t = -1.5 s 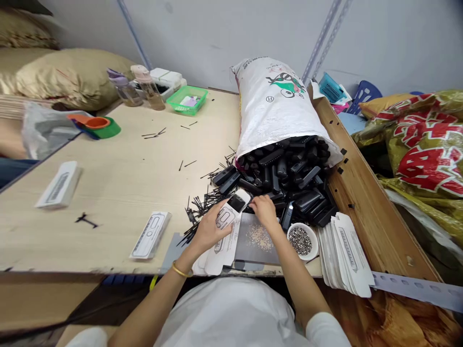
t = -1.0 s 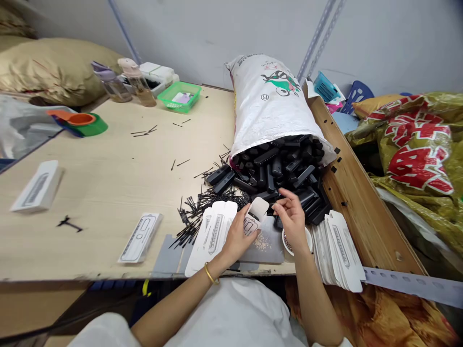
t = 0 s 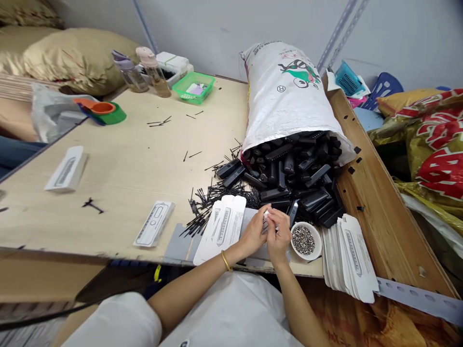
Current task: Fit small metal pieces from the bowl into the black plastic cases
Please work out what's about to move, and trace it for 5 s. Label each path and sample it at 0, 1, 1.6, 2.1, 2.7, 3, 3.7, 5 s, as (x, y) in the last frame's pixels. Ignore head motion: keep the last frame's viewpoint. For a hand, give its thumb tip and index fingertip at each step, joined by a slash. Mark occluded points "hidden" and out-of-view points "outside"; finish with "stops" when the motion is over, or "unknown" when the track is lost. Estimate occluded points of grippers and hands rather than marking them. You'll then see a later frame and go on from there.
white printed carton: (266, 221) (257, 218) (164, 226) stops
white printed carton: (225, 226) (225, 226) (225, 226) (225, 226) (225, 226) (225, 226) (225, 226) (230, 216)
black plastic case: hidden (272, 195) (272, 195) (272, 195) (277, 199) (265, 204) (254, 215) hidden
left hand: (271, 229)/(270, 205) (252, 222)/(246, 204) (209, 206)/(197, 195) (240, 195)/(239, 189) (271, 208)/(274, 200) (270, 209)/(263, 196) (257, 208)/(255, 206) (248, 228)/(248, 211)
right hand: (272, 219)/(268, 216) (277, 223)/(274, 211) (292, 222)/(289, 219) (295, 225)/(293, 222) (302, 230)/(300, 232) (299, 230)/(298, 230) (274, 228)/(270, 229) (252, 215)/(250, 212)

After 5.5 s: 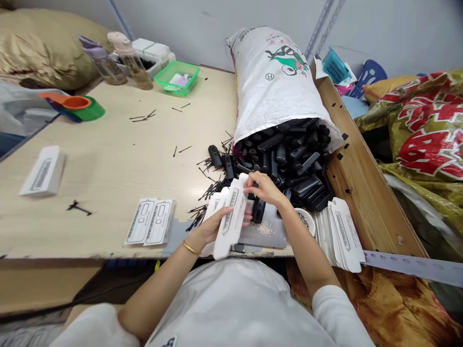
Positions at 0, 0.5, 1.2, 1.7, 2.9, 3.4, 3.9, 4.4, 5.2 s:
white printed carton: (231, 216) (245, 227) (243, 229) hidden (260, 204) (256, 208) (254, 211) (170, 224) (163, 229)
left hand: (237, 209)/(243, 205) (251, 210)/(245, 190) (245, 203)/(233, 185) unknown
right hand: (242, 191)/(250, 192) (252, 192)/(249, 197) (256, 194)/(254, 193) (260, 216)/(264, 205) (282, 195)/(284, 189) (260, 206)/(257, 205) (261, 216)/(257, 204) (198, 223)/(191, 214) (217, 184)/(219, 182)

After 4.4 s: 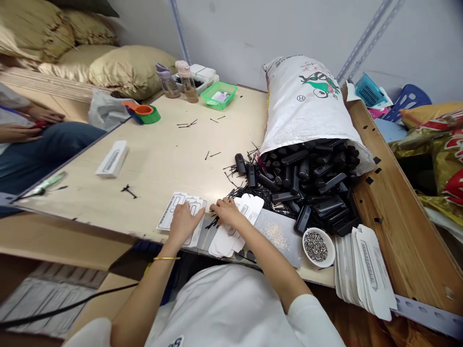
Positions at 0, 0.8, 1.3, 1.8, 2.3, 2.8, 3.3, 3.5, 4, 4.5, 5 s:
white printed carton: (239, 219) (239, 219) (237, 216) (241, 213) (248, 217) (272, 211) stops
black plastic case: hidden hidden hidden (283, 196) (283, 196) (287, 196) (282, 199) (273, 205) (268, 211) (270, 196) (269, 199)
stack of flat white cartons: (235, 227) (235, 227) (233, 221) (237, 220) (243, 221) stops
left hand: (203, 208)/(192, 205) (212, 207)/(210, 198) (208, 198)/(212, 199) (242, 189)/(246, 186) (239, 226)/(232, 219) (281, 201)/(287, 196) (277, 208)/(278, 199) (279, 215)/(275, 201) (270, 206)/(271, 205) (276, 200)/(273, 192) (281, 208)/(276, 196)
right hand: (218, 222)/(213, 212) (240, 189)/(241, 186) (250, 197)/(250, 199) (276, 217)/(274, 217) (313, 241)/(312, 245) (318, 241)/(315, 242) (309, 229)/(306, 226) (299, 227)/(298, 226) (289, 228)/(284, 229) (278, 246)/(283, 233) (285, 246)/(289, 233)

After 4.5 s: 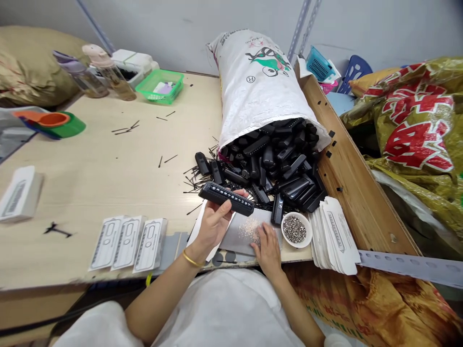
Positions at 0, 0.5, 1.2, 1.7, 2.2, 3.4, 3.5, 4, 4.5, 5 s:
white printed carton: (212, 223) (212, 223) (212, 223) (199, 230) (199, 239) (217, 249) (218, 248) (220, 251) (226, 223) (219, 213)
black plastic case: (226, 199) (228, 200) (247, 210) (246, 212) (245, 214) hidden hidden hidden hidden (261, 196)
left hand: (231, 201)/(230, 193) (242, 207)/(237, 195) (250, 212)/(244, 201) (215, 226)/(210, 208) (231, 217)/(228, 196) (239, 215)/(224, 196) (239, 215)/(224, 195) (239, 217)/(227, 196) (238, 224)/(234, 201) (227, 221)/(226, 200)
right hand: (255, 241)/(258, 227) (261, 240)/(263, 226) (272, 218)/(268, 218) (228, 212)/(230, 209) (242, 202)/(243, 200) (243, 210)/(240, 206) (241, 214)/(243, 204) (241, 214)/(241, 213) (248, 199)/(244, 198) (266, 193)/(269, 191)

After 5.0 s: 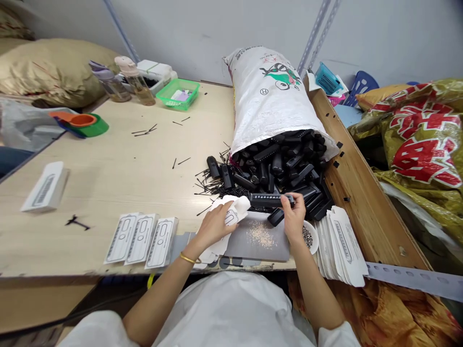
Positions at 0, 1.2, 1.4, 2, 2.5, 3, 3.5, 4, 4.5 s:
white printed carton: (140, 239) (140, 239) (140, 239) (140, 239) (140, 239) (140, 239) (139, 239) (127, 230) (127, 230)
white printed carton: (161, 242) (161, 242) (161, 242) (161, 242) (161, 242) (161, 242) (157, 242) (142, 235) (142, 235)
white printed carton: (234, 214) (257, 217) (257, 217) (253, 218) (251, 222) (250, 223) (179, 233) (162, 231) (162, 231)
black plastic case: (271, 200) (257, 217) (257, 217) hidden hidden hidden hidden hidden hidden
left hand: (236, 223)/(235, 203) (259, 226)/(253, 205) (260, 227)/(253, 205) (254, 229)/(248, 206) (256, 232)/(251, 210) (253, 230)/(248, 211) (185, 236)/(169, 224) (201, 210)/(197, 194) (225, 184)/(224, 177)
right hand: (275, 198)/(278, 196) (289, 208)/(281, 210) (280, 209)/(272, 212) (254, 222)/(250, 226) (254, 220)/(251, 217) (255, 231)/(252, 218) (268, 221)/(266, 214) (294, 237)/(291, 236) (295, 230)/(292, 228)

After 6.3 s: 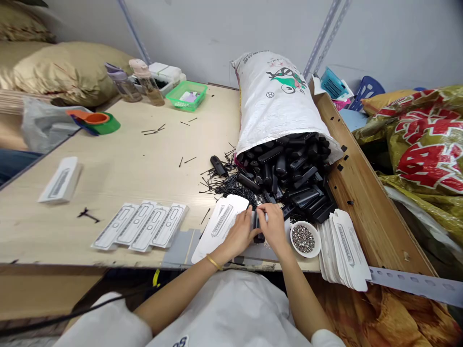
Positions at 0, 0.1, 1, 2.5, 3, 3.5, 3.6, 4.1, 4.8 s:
white printed carton: (221, 223) (224, 219) (228, 241) (227, 216) (226, 225) (242, 214) (246, 213) (257, 212) (253, 214)
black plastic case: (258, 225) (257, 224) (251, 216) (252, 217) (251, 207) (241, 215) (246, 215) hidden hidden
left hand: (258, 228)/(255, 210) (239, 227)/(236, 208) (236, 218)/(239, 210) (236, 220)/(226, 207) (240, 229)/(239, 209) (249, 222)/(241, 199) (255, 221)/(244, 198) (264, 223)/(252, 202) (261, 222)/(253, 204)
right hand: (259, 209)/(256, 211) (243, 212)/(244, 209) (248, 205)/(251, 207) (258, 222)/(248, 215) (261, 197)/(262, 187) (257, 204)/(256, 208) (259, 204)/(258, 208) (274, 209)/(265, 214) (260, 209)/(258, 209)

